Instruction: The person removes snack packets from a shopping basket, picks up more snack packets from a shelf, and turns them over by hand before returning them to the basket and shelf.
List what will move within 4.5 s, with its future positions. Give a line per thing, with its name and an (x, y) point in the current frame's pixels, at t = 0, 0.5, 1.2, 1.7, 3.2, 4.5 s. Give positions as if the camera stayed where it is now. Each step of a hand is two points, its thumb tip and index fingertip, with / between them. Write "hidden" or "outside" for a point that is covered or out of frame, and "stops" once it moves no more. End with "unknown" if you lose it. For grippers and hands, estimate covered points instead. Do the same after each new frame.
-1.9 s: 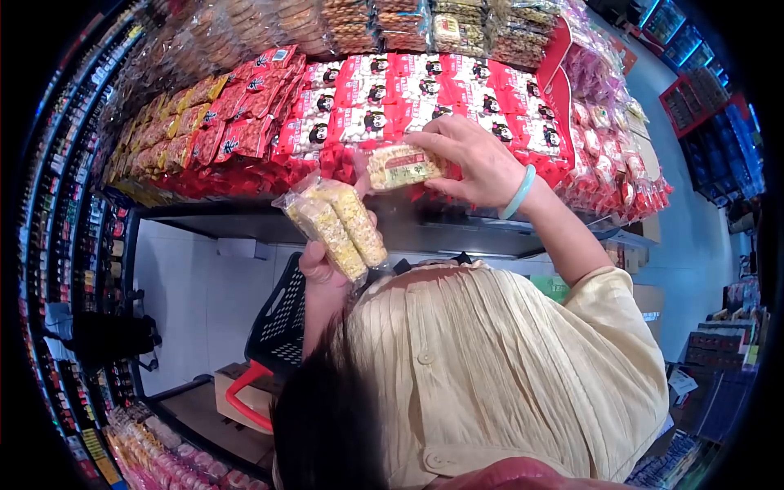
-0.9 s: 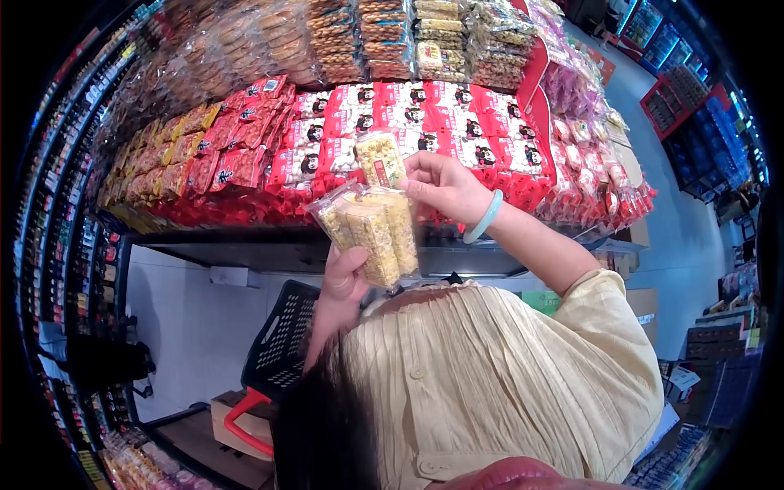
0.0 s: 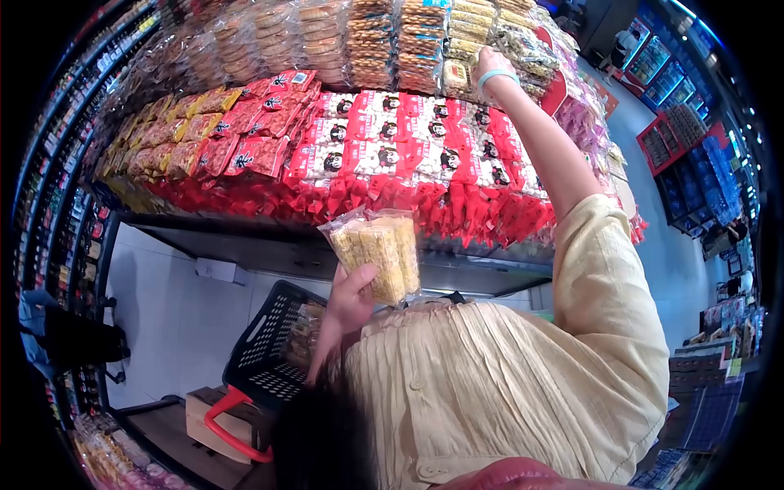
yellow snack packet with red label: (478, 71) (475, 72) (480, 78) (477, 79) hidden (483, 94)
yellow snack packet with green and red label: (377, 255) (377, 257) (386, 253) (390, 254) (387, 253) (343, 248)
left hand: (369, 267)/(378, 231) (371, 270)/(382, 233) (383, 261)/(395, 228) (389, 261)/(398, 228) (384, 257)/(391, 231) (340, 254)/(351, 218)
right hand: (479, 69)/(489, 58) (478, 74)/(484, 68) (482, 88)/(486, 82) (487, 89)/(486, 76) (451, 85)/(449, 74) (419, 201)/(401, 195)

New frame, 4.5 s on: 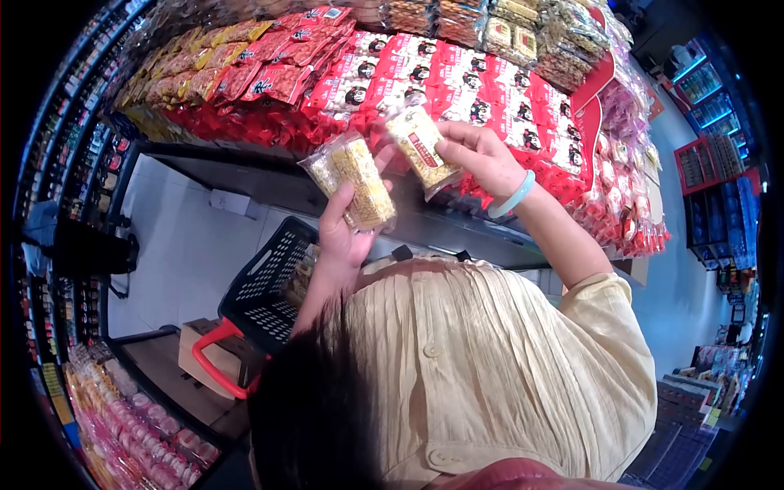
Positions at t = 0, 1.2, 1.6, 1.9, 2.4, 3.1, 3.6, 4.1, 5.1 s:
yellow snack packet with red label: (420, 148) (493, 45) (522, 18) (511, 13) (508, 16) (513, 22) stops
yellow snack packet with red label: hidden hidden hidden hidden hidden hidden (399, 183) (399, 162) (395, 166)
yellow snack packet with green and red label: (350, 181) (382, 175) (355, 195) (350, 202) (348, 202) (356, 200) (363, 181) (367, 184) (356, 188)
left hand: (345, 185)/(364, 152) (388, 175)/(395, 144) (355, 197)/(362, 180) (349, 201)/(355, 187) (347, 202)/(354, 192) (355, 196)/(363, 183) (387, 176)/(398, 158) (381, 183)/(398, 159) (345, 186)/(376, 153)
right hand: (439, 143)/(422, 134) (502, 64)/(519, 58) (521, 27)/(530, 22) (516, 27)/(525, 18) (512, 26)/(513, 16) (490, 13)/outside (411, 170)/(411, 162) (409, 178)/(411, 146) (416, 194)/(407, 134)

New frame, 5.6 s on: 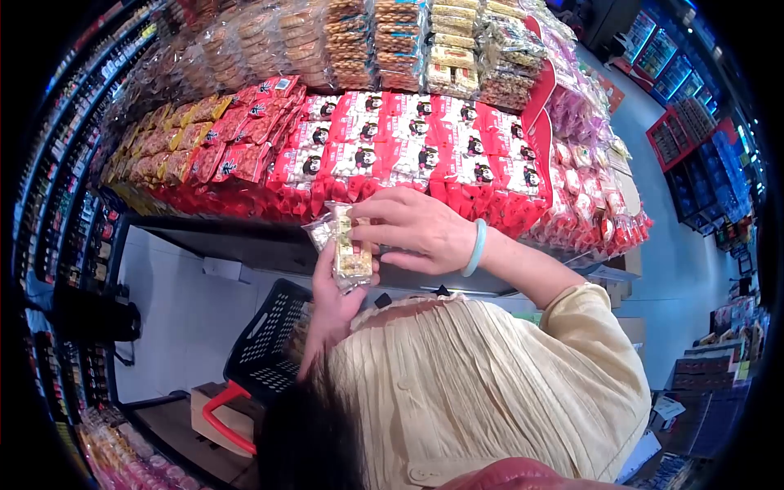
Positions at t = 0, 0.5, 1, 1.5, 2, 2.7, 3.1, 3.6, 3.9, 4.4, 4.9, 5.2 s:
yellow snack packet with red label: (353, 249) (369, 270) (459, 68) (442, 60) (444, 60) (444, 60) (443, 58) (445, 59) stops
yellow snack packet with green and red label: (328, 241) (353, 243) (350, 257) (342, 261) (344, 262) (345, 260) (344, 261) (349, 262) (350, 264) (352, 264) (351, 265) (354, 250)
left hand: (323, 241)/(356, 232) (349, 241)/(384, 252) (343, 245)/(373, 238) (340, 252)/(363, 243) (340, 253)/(364, 245) (344, 252)/(365, 243) (342, 252)/(363, 246) (347, 253)/(367, 248) (350, 255)/(368, 249) (351, 255)/(370, 250) (345, 255)/(370, 248) (344, 240)/(377, 222)
right hand: (386, 263)/(358, 232) (398, 267)/(366, 247) (462, 77)/(466, 68) (456, 67)/(461, 61) (452, 71)/(452, 61) (452, 74)/(442, 57) (454, 72)/(439, 56) (449, 73)/(436, 57) (448, 75)/(437, 56) (457, 72)/(446, 60) (458, 76)/(450, 57) (415, 144)/(399, 124)

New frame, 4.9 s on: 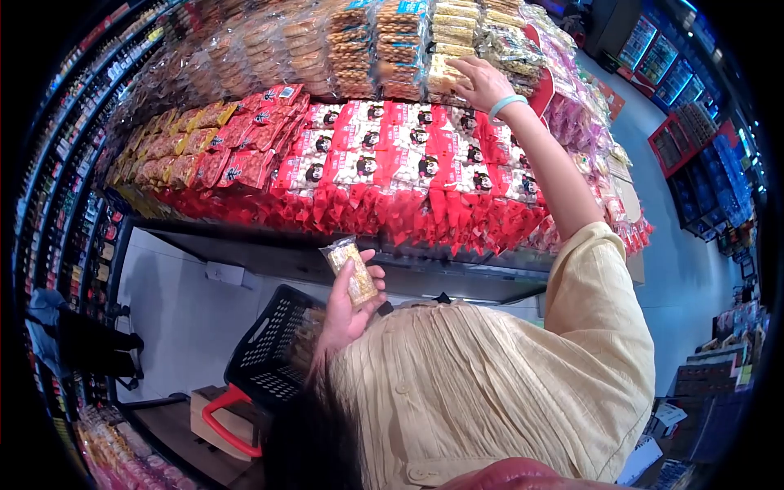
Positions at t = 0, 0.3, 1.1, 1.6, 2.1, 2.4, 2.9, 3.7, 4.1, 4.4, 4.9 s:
yellow snack packet with green and red label: (352, 271) (355, 255) (374, 225) (363, 222) (378, 242) (391, 246) (426, 152) (450, 50) (446, 53) stops
left hand: (345, 261)/(370, 254) (344, 246)/(377, 229) (367, 245)/(358, 219) (366, 241)/(348, 216) (361, 243)/(366, 224) (365, 233)/(374, 222) (360, 240)/(373, 230) (337, 265)/(346, 257) (331, 268)/(339, 260) unknown
right hand: (458, 86)/(450, 66) (413, 153)/(399, 133) (387, 191)/(368, 178) (383, 193)/(370, 187) (402, 236)/(376, 183) (409, 262)/(384, 226) (434, 168)/(437, 144) (438, 50)/(469, 44) (435, 42)/(461, 58) (449, 59)/(462, 61) (458, 56)/(456, 52)

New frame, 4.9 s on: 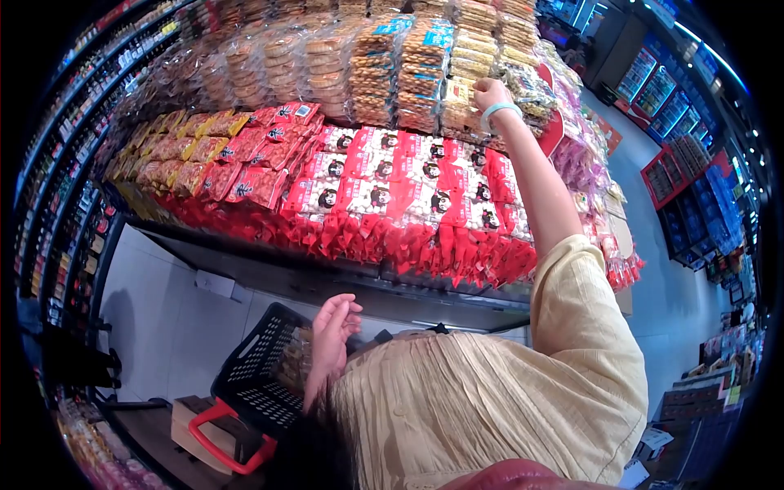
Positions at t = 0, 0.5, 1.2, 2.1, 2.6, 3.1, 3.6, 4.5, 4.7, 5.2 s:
bunch of clear-wrapped yellow snack packets: hidden hidden hidden hidden (279, 371) (286, 373) (299, 392) (290, 406) (287, 404) (297, 402)
left hand: (345, 304)/(351, 297) (350, 306)/(356, 302) (362, 375)/(361, 373) (298, 420)/(293, 418) (304, 415)/(300, 416) (308, 416)/(300, 415) (295, 405)/(273, 409) (284, 409)/(287, 405) (281, 407)/(288, 404) (287, 410)/(295, 408)
right hand: (474, 93)/(473, 88) (453, 135)/(442, 127) (372, 347)/(372, 351) (283, 380)/(294, 366) (278, 377)/(286, 363) (287, 377)/(287, 369) (289, 388)/(296, 379) (281, 384)/(285, 393) (279, 382)/(282, 393) (304, 378)/(295, 374)

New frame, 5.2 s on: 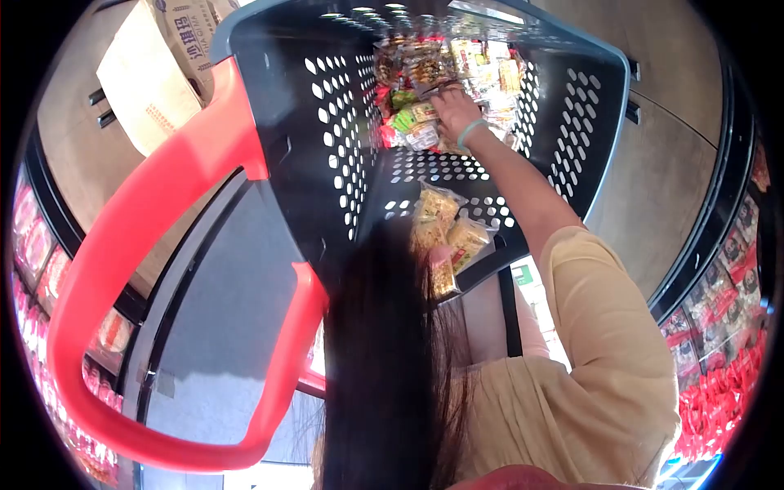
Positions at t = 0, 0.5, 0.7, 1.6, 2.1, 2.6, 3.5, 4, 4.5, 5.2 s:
bunch of clear-wrapped yellow snack packets: (446, 238) (448, 233) (446, 243) (596, 450) (647, 442) (662, 449) (674, 432) (675, 430) (677, 427) (674, 435)
clear-wrapped yellow snack packet: (425, 111) (446, 110) (476, 114) (661, 480) hidden hidden hidden hidden hidden hidden
left hand: (412, 241)/(414, 217) (407, 237)/(411, 214) (412, 245)/(419, 216) (592, 489)/(615, 436) (653, 459)/(657, 435) (673, 463)/(672, 439) (690, 445)/(686, 420) (691, 442)/(686, 415) (694, 436)/(689, 413) (690, 444)/(688, 421)
right hand: (442, 123)/(437, 100) (456, 130)/(469, 109) (486, 149)/(504, 119) outside unknown

